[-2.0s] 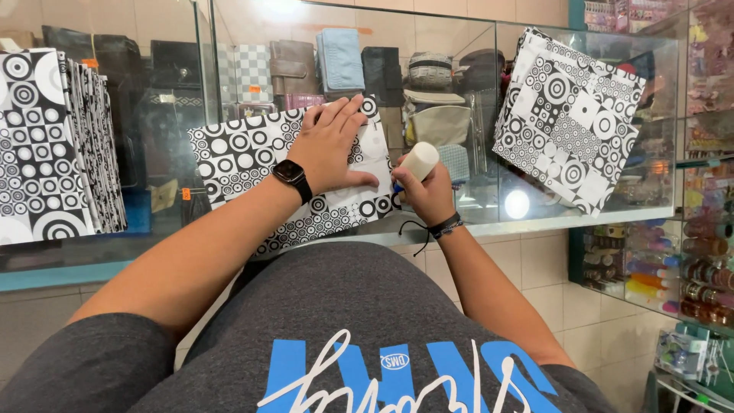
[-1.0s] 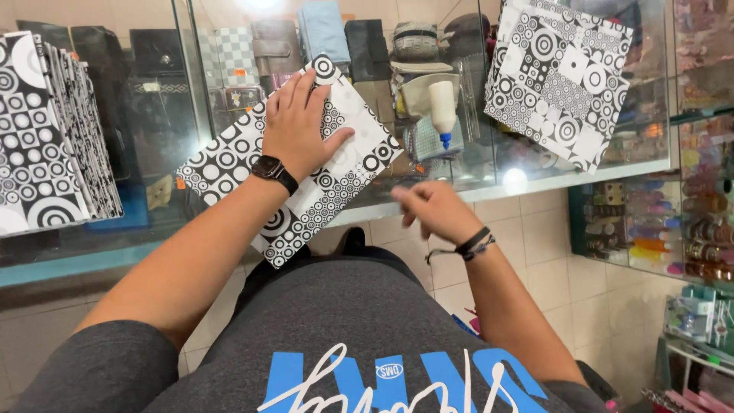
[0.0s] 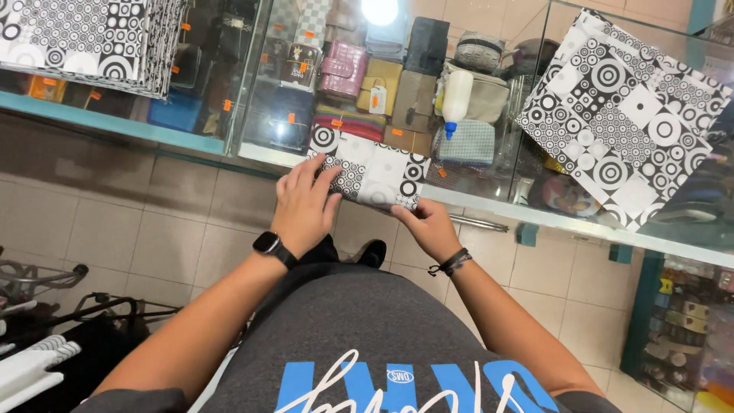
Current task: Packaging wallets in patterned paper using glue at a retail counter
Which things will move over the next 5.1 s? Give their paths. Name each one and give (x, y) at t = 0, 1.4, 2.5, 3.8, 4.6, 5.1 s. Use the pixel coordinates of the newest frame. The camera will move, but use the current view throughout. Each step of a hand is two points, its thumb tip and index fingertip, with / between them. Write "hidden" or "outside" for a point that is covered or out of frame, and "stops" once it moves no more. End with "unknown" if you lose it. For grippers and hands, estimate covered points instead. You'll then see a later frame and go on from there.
black-and-white patterned paper bag: (367, 170) (333, 173) (323, 174) stops
left hand: (335, 194)/(338, 168) (265, 130)/(272, 125) (274, 130)/(275, 131) (272, 140)/(290, 144) (242, 142)/(265, 126) (249, 146)/(264, 129)
right hand: (396, 208)/(401, 215) (340, 138)/(342, 116) (335, 135)/(327, 120) (345, 143)/(326, 127) (370, 160)/(363, 130) (367, 163)/(365, 134)

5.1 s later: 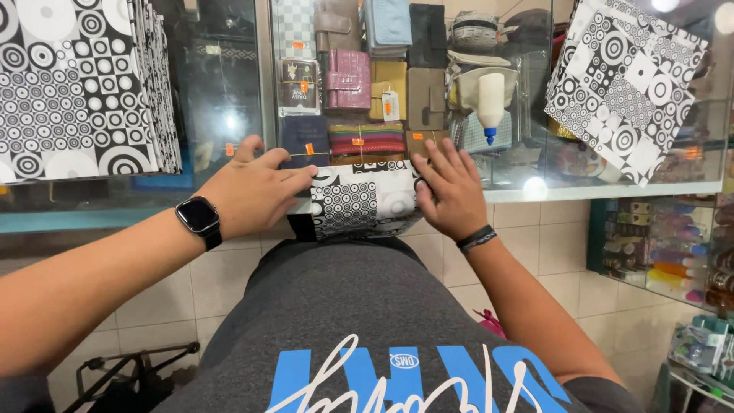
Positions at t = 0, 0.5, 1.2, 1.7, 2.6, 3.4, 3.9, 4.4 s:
black-and-white patterned paper bag: (364, 200) (366, 197) (352, 215) (317, 206) (9, 97) (34, 88) (37, 81) (37, 81)
left hand: (294, 200)/(307, 178) (284, 213)/(315, 175) (295, 203)/(310, 167) (225, 181)/(241, 189) outside outside unknown
right hand: (418, 185)/(410, 156) (438, 209)/(427, 170) (424, 231)/(419, 229) (128, 133)/(151, 138) outside/(99, 7) (219, 55)/(230, 40) (569, 94)/(585, 74) (579, 117)/(577, 108)

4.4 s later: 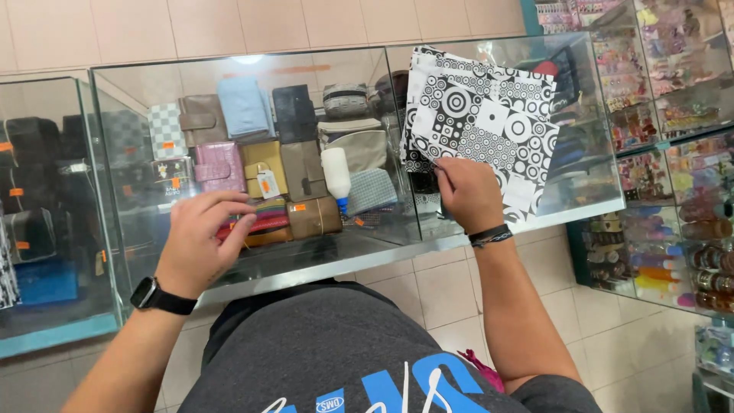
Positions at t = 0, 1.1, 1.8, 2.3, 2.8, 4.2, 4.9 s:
white glue bottle with blue cap: (336, 176) (336, 176) (323, 167) (314, 161) (267, 97) (288, 149) (307, 196)
black-and-white patterned paper bag: (482, 135) (174, 139) (146, 183) (195, 209) (193, 213) (192, 208) (189, 204)
left hand: (253, 216)/(253, 215) (122, 215)/(147, 211) (210, 226)/(216, 200) (263, 205)/(251, 168) (261, 214)/(241, 148) (260, 215)/(235, 153) (255, 207)/(239, 149)
right hand: (435, 172)/(431, 164) (224, 210)/(243, 201) (262, 151)/(274, 120) (283, 171)/(314, 163) (235, 101)/(247, 97) (258, 156)/(270, 149) (278, 203)/(291, 200)

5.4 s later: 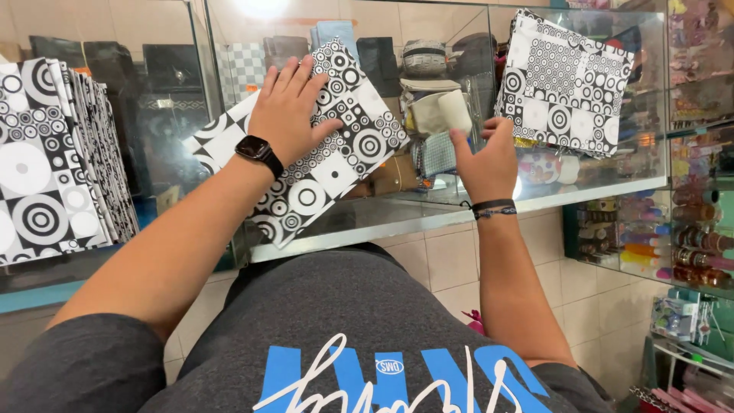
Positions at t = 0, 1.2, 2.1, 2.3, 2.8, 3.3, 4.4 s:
black-and-white patterned paper bag: (298, 143) (371, 235) (334, 228) (329, 220) (325, 215) (326, 220) (329, 225)
left hand: (340, 124)/(324, 78) (351, 259)/(333, 229) (293, 212)/(288, 199) (289, 214)/(286, 203) (271, 201)/(271, 197) (274, 206)/(281, 202) (284, 216)/(290, 217)
right hand: (451, 131)/(479, 131) (412, 249)/(409, 243) (351, 206)/(366, 155) (334, 200)/(332, 162) (333, 195)/(329, 166) (326, 190)/(323, 178) (355, 189)/(340, 172)

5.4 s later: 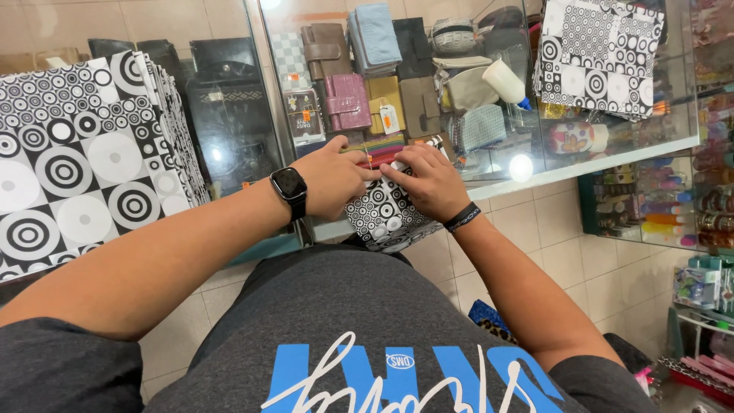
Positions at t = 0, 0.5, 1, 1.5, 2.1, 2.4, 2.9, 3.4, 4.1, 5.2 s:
black-and-white patterned paper bag: (393, 203) (393, 204) (397, 197) (398, 197) (394, 202) (403, 200) (423, 215) (343, 220) (12, 204) (123, 157)
left hand: (347, 197)/(350, 201) (344, 199)/(351, 201) (335, 216)/(365, 187) (319, 229)/(345, 203) (324, 233)/(344, 203) (345, 239)/(348, 204) (355, 238)/(357, 229) (237, 241)/(238, 233) (149, 232)/(147, 243) (390, 198)/(393, 207)
right hand: (401, 172)/(383, 168) (409, 168)/(391, 161) (443, 152)/(429, 138) (445, 152)/(433, 135) (411, 177)/(402, 150) (439, 164)/(433, 135) (463, 150)/(450, 131) (447, 155)/(446, 146) (442, 156)/(444, 147) (544, 105)/(563, 77)

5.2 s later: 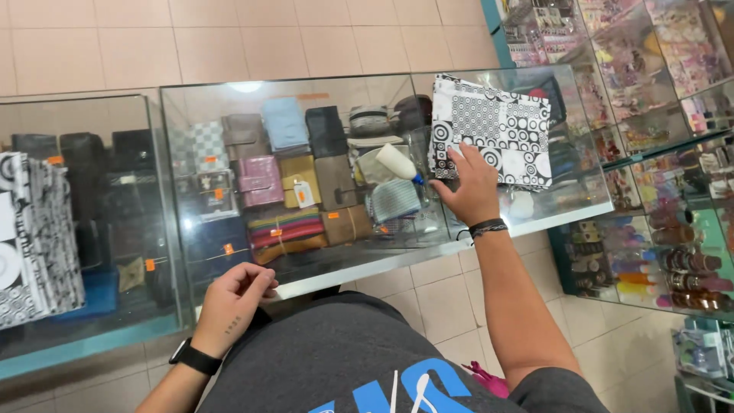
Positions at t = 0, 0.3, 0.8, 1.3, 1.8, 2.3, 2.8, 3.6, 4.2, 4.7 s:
white glue bottle with blue cap: (398, 163) (398, 163) (398, 163) (398, 163) (398, 163) (398, 163) (380, 146) (326, 114) (339, 140) (357, 180)
black-and-white patterned paper bag: (491, 135) (496, 131) (413, 124) (293, 143) (244, 202) (240, 201) (252, 214) stops
left hand: (267, 273)/(273, 282) (327, 239)/(331, 243) (311, 145)/(312, 147) (252, 217)/(250, 215) (284, 273)/(277, 293) (311, 231)/(311, 204) (330, 220)/(321, 156) (328, 220)/(310, 151) stops
right hand: (433, 180)/(446, 156) (455, 174)/(450, 167) (417, 186)/(404, 188) (355, 192)/(345, 180) (323, 213)/(310, 162) (370, 149)/(387, 123) (360, 160)/(370, 149) (306, 120)/(313, 113) (320, 145)/(324, 143) (337, 187)/(341, 180)

